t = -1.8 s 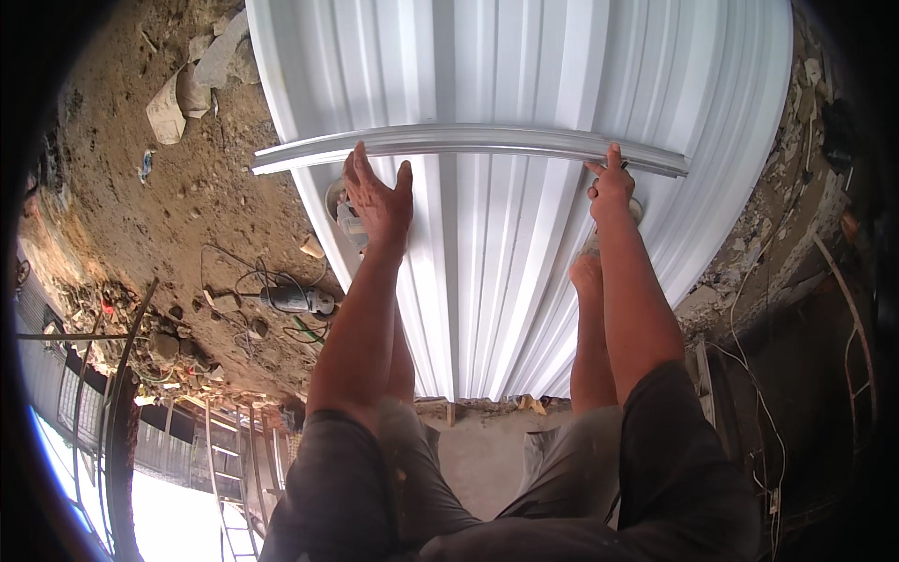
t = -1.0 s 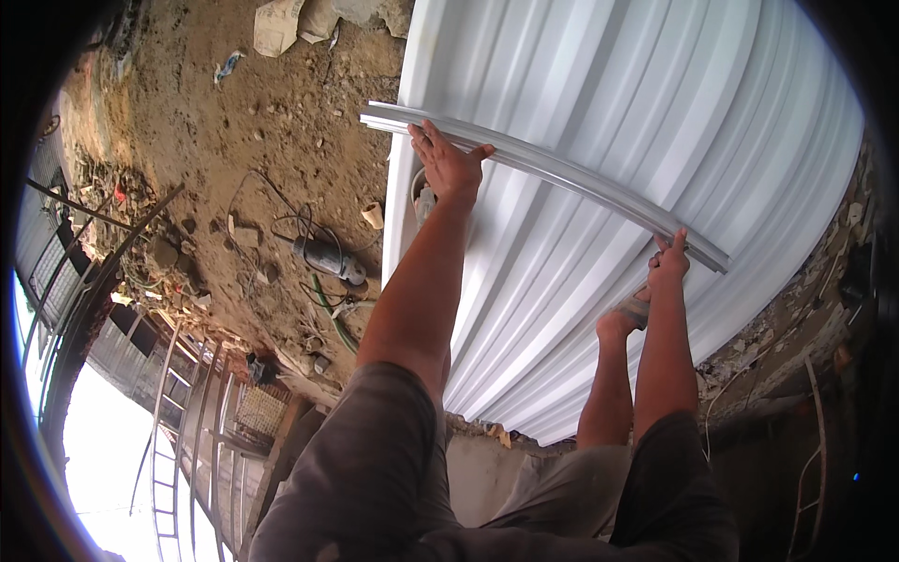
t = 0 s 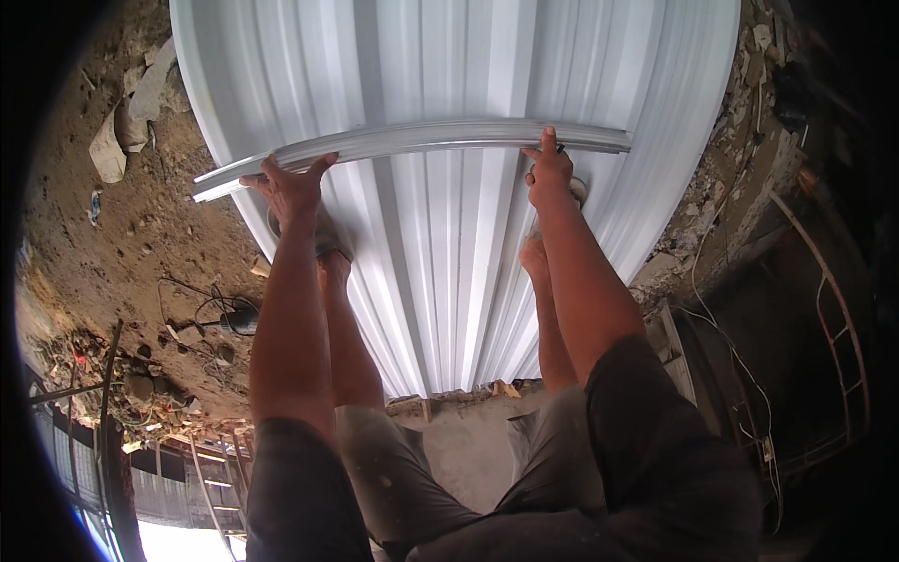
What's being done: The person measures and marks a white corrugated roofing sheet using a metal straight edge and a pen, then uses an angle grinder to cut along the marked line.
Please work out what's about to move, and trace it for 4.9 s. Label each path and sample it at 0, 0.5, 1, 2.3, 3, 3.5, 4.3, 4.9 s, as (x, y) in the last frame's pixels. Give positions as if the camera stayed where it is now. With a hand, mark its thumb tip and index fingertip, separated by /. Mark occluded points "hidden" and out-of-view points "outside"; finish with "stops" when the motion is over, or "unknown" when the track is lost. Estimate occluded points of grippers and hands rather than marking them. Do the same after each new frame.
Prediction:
metal straight edge: (419, 136) (394, 139) (368, 139) (356, 139) (356, 140) (356, 141) (282, 153) (265, 154)
dark pen: (559, 148) (535, 167) (381, 110) (376, 118) (379, 116) (391, 114) (248, 142) (241, 147)
left hand: (337, 155)/(266, 156) (346, 151)/(275, 154) (349, 146)/(285, 148) (347, 145)/(289, 149) unknown
right hand: (551, 126)/(538, 148) (538, 130)/(534, 133) (380, 115)/(385, 110) (376, 117)/(380, 116) (386, 116)/(389, 114) (397, 115)/(398, 115) (248, 142)/(252, 135) (246, 150)/(252, 144)

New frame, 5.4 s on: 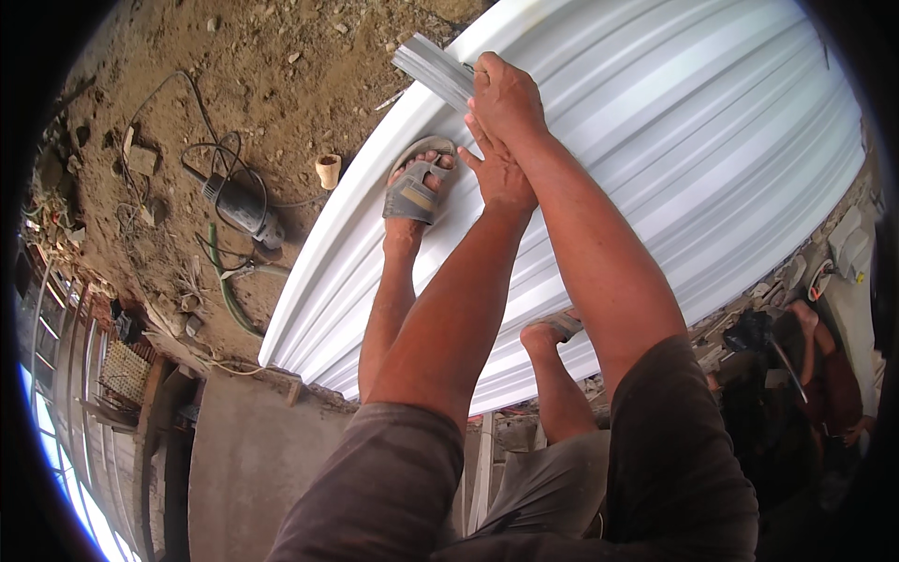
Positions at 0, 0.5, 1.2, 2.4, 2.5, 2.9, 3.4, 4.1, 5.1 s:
metal straight edge: (474, 105) (481, 115) (509, 134) (576, 285) (564, 307) (629, 429) outside (133, 508) (221, 506)
dark pen: (475, 69) (466, 49) (572, 117) (569, 340) (564, 349) hidden hidden (669, 548) hidden
right hand: (477, 76)/(482, 76) (470, 48)/(472, 50) (574, 138)/(575, 117) (566, 337)/(578, 325) (562, 347)/(576, 328) (568, 406)/(586, 373) (590, 495)/(608, 466) (649, 561)/(678, 532) (784, 464)/(797, 439)

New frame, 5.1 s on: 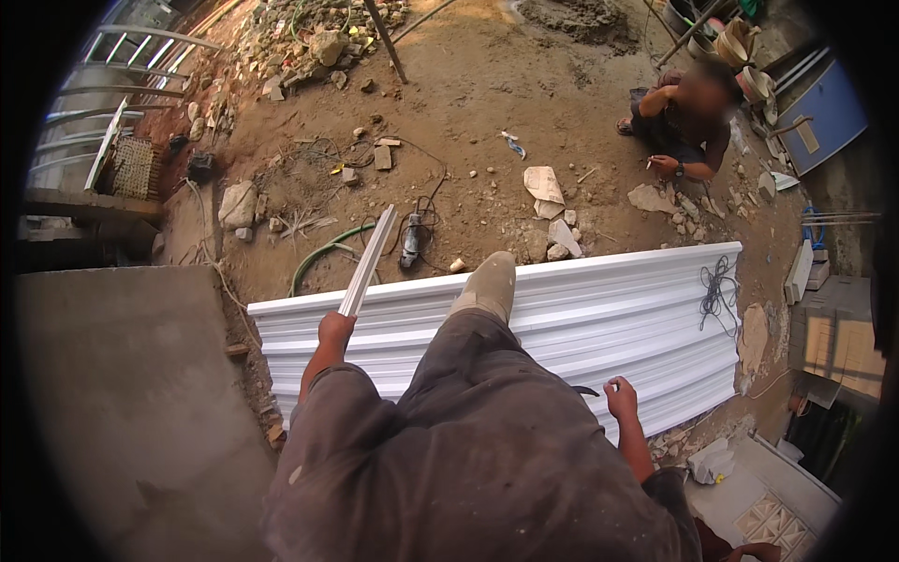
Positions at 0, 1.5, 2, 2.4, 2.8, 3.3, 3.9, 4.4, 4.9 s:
metal straight edge: (362, 275) (412, 137) (400, 77) (360, 55) (363, 36) (361, 45) stops
dark pen: hidden hidden hidden hidden hidden hidden (396, 149) (403, 112) (402, 88)
left hand: (355, 316)/(340, 321) (378, 123)/(361, 101) (440, 196)/(420, 205) (460, 180)/(453, 198) (439, 128)/(437, 142) (451, 133)/(452, 147) (476, 143)/(474, 156) (475, 143)/(475, 154) (477, 138)/(477, 149)
right hand: (606, 383)/(611, 381) (478, 91)/(468, 86) (419, 72)/(422, 65) (358, 59)/(367, 56) (350, 41)/(357, 41) (362, 79)/(363, 77) (398, 149)/(400, 148) (404, 115)/(401, 112) (397, 89)/(399, 86)

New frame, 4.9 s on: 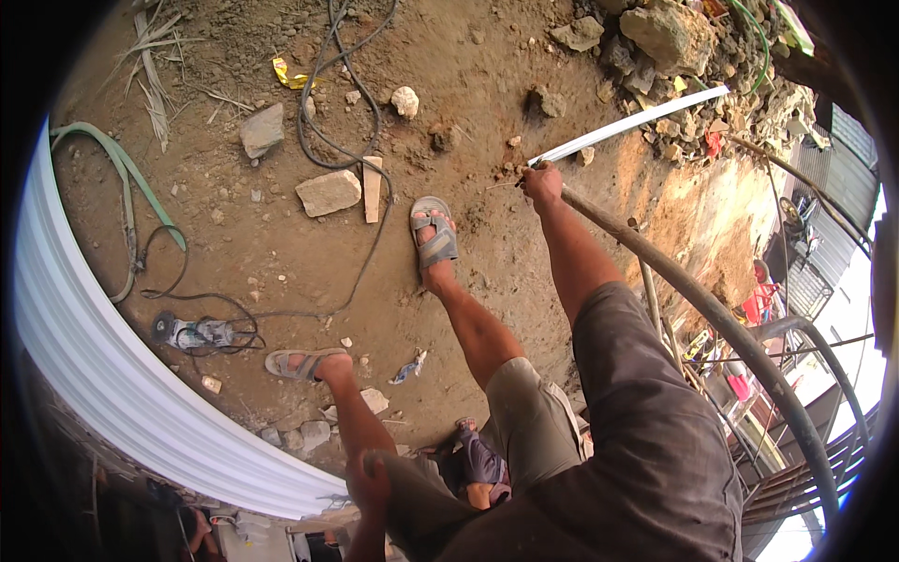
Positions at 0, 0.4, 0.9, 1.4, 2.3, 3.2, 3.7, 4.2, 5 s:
metal straight edge: (632, 121) (624, 118) (648, 113) stops
dark pen: (521, 178) (513, 142) (513, 142) hidden hidden hidden hidden hidden hidden
angle grinder: (194, 333) (194, 333) (194, 333) (194, 333) (192, 343) (270, 301) (227, 184) (156, 193) (153, 218)
beige extension cord socket: (211, 384) (211, 384) (211, 384) (211, 384) (211, 384) (260, 405) (316, 415) (325, 426) (292, 439)
left hand: (378, 462)/(362, 452) (381, 463)/(366, 452) (384, 460)/(370, 450) (282, 393)/(270, 387) (268, 380)/(267, 370) (266, 401)/(257, 396) (331, 423)/(310, 406) (344, 427)/(329, 420) (310, 438)/(302, 434)
right hand: (520, 168)/(527, 170) (530, 162)/(542, 159) (465, 256)/(470, 245) (414, 271)/(412, 255) (249, 363)/(243, 345) (304, 318)/(306, 285) (260, 210)/(272, 172) (202, 198)/(193, 157) (192, 239)/(195, 231)

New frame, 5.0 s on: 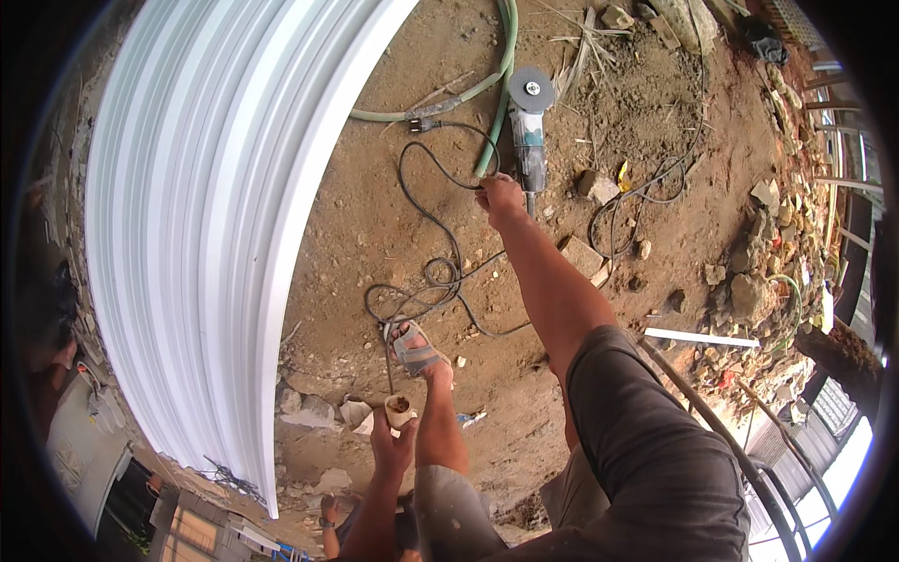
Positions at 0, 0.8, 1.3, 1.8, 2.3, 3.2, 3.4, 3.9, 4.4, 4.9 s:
beige extension cord socket: (399, 410) (518, 441) (617, 488) (590, 552) outside outside outside outside (599, 558) (585, 490)
black power plug: (423, 125) (498, 179) (628, 301) (656, 555) outside outside outside (587, 549) (615, 533) (600, 480)
left hand: (412, 421)/(394, 412) (588, 441)/(573, 385) (672, 473)/(671, 417) (597, 516)/(581, 480) outside outside outside outside (611, 554)/(600, 546) (601, 491)/(579, 468)
right hand: (473, 176)/(478, 175) (549, 452)/(533, 438) (717, 449)/(681, 434) unknown

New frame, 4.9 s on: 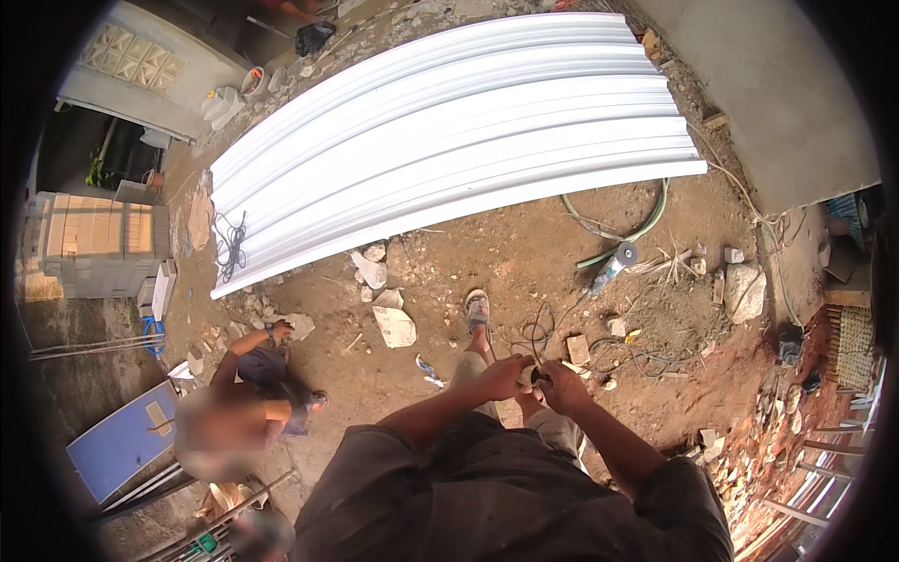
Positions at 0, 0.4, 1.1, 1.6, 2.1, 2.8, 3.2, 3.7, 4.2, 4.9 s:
angle grinder: (612, 267) (612, 267) (617, 262) (598, 297) (677, 322) (678, 403) (594, 384) (509, 317) (532, 228) (424, 248)
beige extension cord socket: (527, 377) (513, 396) (506, 397) hidden hidden hidden hidden hidden hidden hidden
left hand: (529, 390)/(534, 362) (504, 397)/(507, 388) (501, 420)/(508, 400) (538, 344)/(535, 341) (656, 366)/(655, 340) (538, 432)/(536, 391) (390, 395)/(390, 378) (375, 401)/(368, 396) (355, 372)/(357, 369) (365, 303)/(371, 293)
right hand: (540, 382)/(543, 368) (601, 309)/(611, 312) (602, 275)/(611, 283) (571, 323)/(576, 317) (650, 354)/(655, 334) (678, 395)/(666, 376) (603, 372)/(591, 364) (517, 319)/(515, 314) (531, 238)/(537, 238) (439, 270)/(449, 268)

